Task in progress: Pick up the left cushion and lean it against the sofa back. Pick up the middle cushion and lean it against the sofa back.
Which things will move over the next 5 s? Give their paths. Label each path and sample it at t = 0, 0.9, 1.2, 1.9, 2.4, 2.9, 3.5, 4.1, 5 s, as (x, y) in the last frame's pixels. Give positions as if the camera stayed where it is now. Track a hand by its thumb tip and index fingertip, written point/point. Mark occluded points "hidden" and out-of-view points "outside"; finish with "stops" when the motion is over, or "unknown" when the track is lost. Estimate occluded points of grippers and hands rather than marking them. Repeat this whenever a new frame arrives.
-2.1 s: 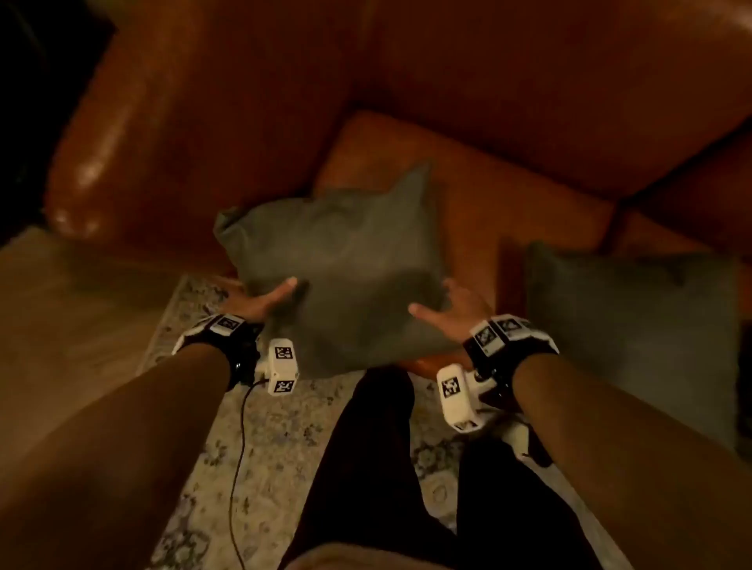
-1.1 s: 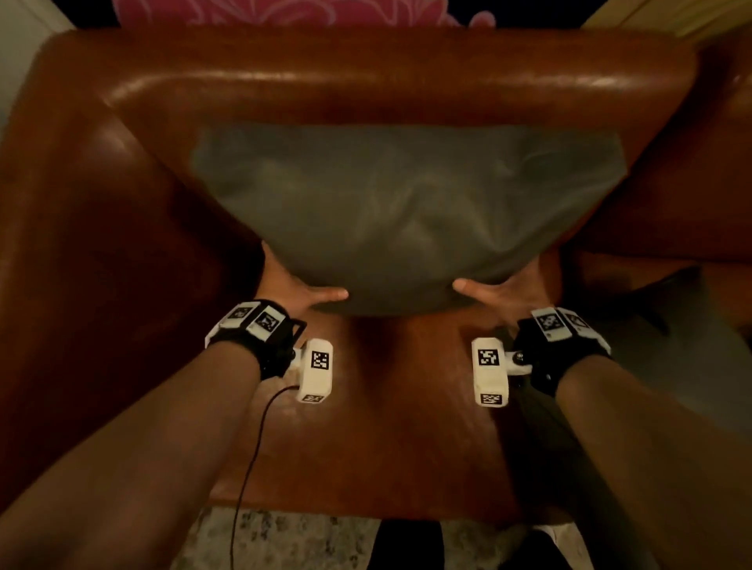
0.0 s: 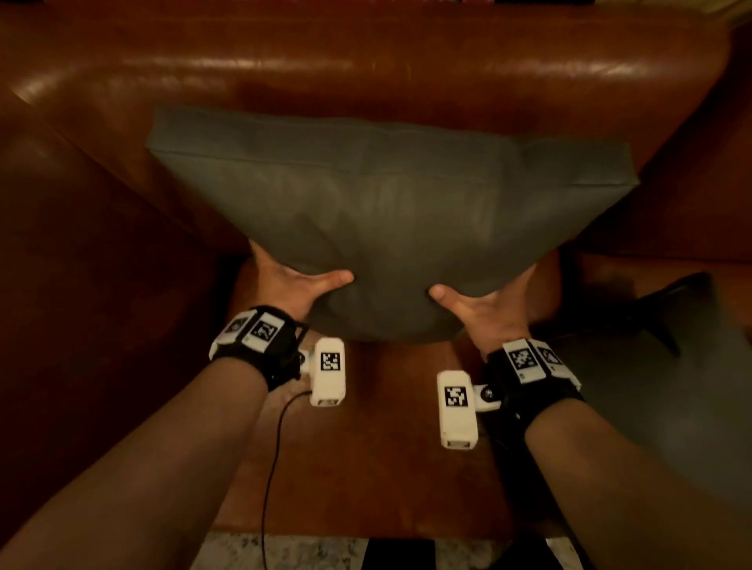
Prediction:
gray cushion: (391, 217) (378, 223) (369, 236) (442, 266) stops
gray cushion: (664, 382) (664, 382) (664, 382) (664, 382) (677, 443) (670, 441) (656, 427) (716, 251) (681, 251)
left hand: (356, 276)/(277, 223) (352, 287)/(261, 239) (346, 315)/(246, 272) (585, 487)/(578, 475) (667, 428)/(597, 353) (649, 453)/(555, 389) (676, 422)/(570, 356) (675, 356)/(589, 285) (662, 328)/(578, 266)
right hand: (430, 289)/(506, 241) (437, 300)/(500, 241) (523, 332)/(551, 283) outside outside outside outside outside (751, 339)/outside

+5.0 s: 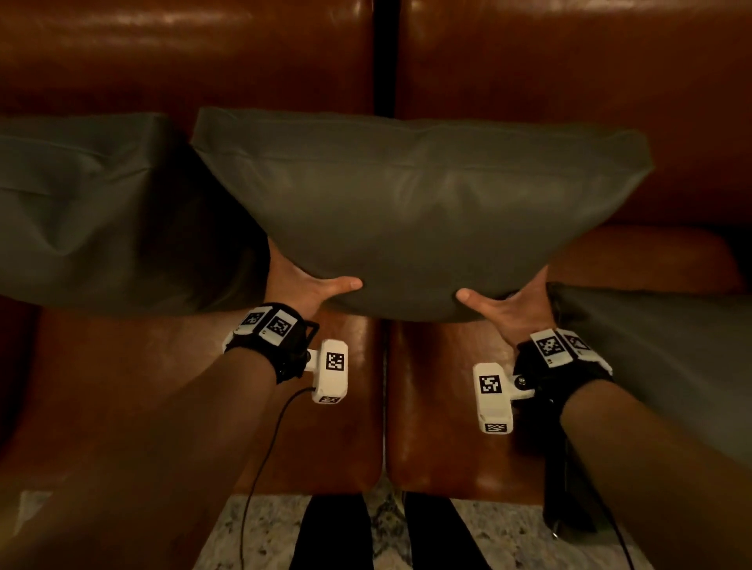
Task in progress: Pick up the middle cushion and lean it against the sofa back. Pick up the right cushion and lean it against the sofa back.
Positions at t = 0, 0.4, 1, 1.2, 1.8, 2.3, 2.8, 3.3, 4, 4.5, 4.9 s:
gray cushion: (417, 209) (420, 193) (400, 212) stops
gray cushion: (670, 358) (670, 358) (670, 358) (670, 358) (670, 358) (646, 397) (646, 375) (653, 219) (644, 219) stops
left hand: (363, 282)/(300, 226) (367, 245)/(302, 209) (369, 315)/(363, 318) (391, 374)/(389, 358) (630, 399)/(582, 387) outside/(605, 361) outside/(640, 348) (737, 299)/(597, 224) (686, 288)/(614, 235) (715, 278)/(605, 224) (691, 278)/(608, 225)
right hand: (460, 292)/(516, 244) (464, 242)/(519, 201) (488, 327)/(495, 320) (545, 417)/(545, 411) outside outside outside outside outside outside outside

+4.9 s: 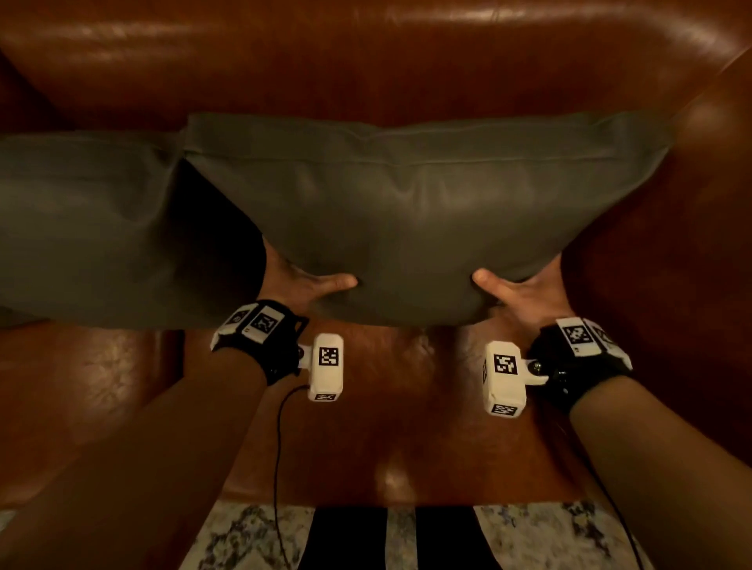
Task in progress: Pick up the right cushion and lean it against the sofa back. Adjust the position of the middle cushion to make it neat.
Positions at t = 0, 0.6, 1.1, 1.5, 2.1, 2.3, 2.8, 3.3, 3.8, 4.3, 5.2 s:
gray cushion: (106, 229) (106, 229) (106, 229) (106, 229) (106, 229) (106, 229) (106, 229) (104, 224) (107, 223) (98, 220) (76, 217)
gray cushion: (421, 214) (451, 226) (450, 216) (456, 210) (470, 213) (469, 220) stops
left hand: (355, 283)/(300, 232) (383, 286)/(329, 235) (398, 293)/(385, 271) (398, 238)/(347, 214) (377, 259)/(339, 231) (327, 316)/(320, 297) (192, 441)/(190, 424) (36, 329)/outside (30, 307)/(3, 257) (41, 289)/(35, 259) (31, 275)/(44, 248)
right hand: (474, 275)/(518, 233) (509, 293)/(567, 260) (502, 272)/(506, 260) (550, 240)/(553, 233) (500, 276)/(529, 261) (467, 323)/(477, 316) (350, 400)/(345, 396) (160, 320)/(235, 269) (129, 295)/(192, 251) (117, 287)/(208, 248) (141, 280)/(208, 245)

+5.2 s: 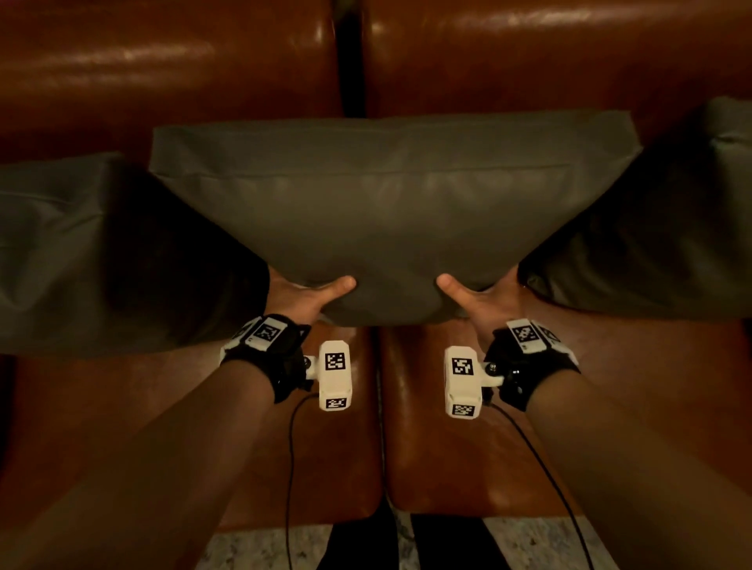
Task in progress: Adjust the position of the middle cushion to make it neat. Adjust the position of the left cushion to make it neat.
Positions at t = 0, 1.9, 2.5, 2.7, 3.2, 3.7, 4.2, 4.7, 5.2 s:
gray cushion: (106, 259) (46, 247) (30, 249) (34, 226) (61, 254) (61, 244) (63, 234) (73, 230) (67, 260)
gray cushion: (394, 214) (128, 256) stops
left hand: (360, 274)/(312, 250) outside outside outside outside outside outside outside outside/(16, 349)
right hand: (444, 279)/(497, 241) (26, 358)/(120, 318) (3, 356)/(120, 289) outside/(116, 260) (18, 338)/(143, 306) (20, 315)/(130, 263) outside/(79, 236) outside/(82, 252) (91, 335)/(146, 308)

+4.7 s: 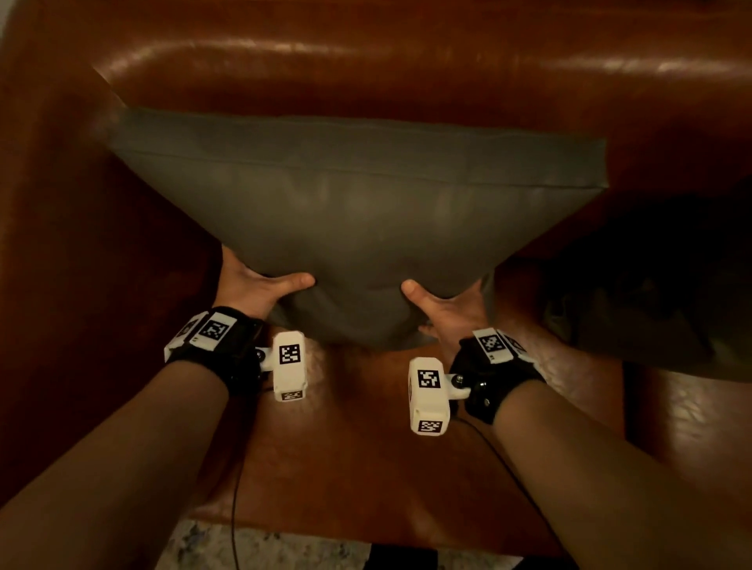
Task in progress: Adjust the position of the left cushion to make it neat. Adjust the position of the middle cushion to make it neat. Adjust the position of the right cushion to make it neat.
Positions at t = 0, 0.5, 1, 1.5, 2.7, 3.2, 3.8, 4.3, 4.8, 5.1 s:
gray cushion: (358, 217) (336, 247) stops
gray cushion: (664, 288) (664, 288) (664, 288) outside outside outside outside outside (738, 266) (738, 266)
left hand: (315, 273)/(257, 231) (346, 328)/(341, 338) (683, 395)/(622, 354) outside/(664, 266) (748, 326)/(641, 262) outside/(638, 266) outside/(630, 296) (737, 329)/(667, 324) outside outside
right hand: (398, 285)/(443, 252) (472, 344)/(486, 319) outside outside outside outside outside outside outside outside

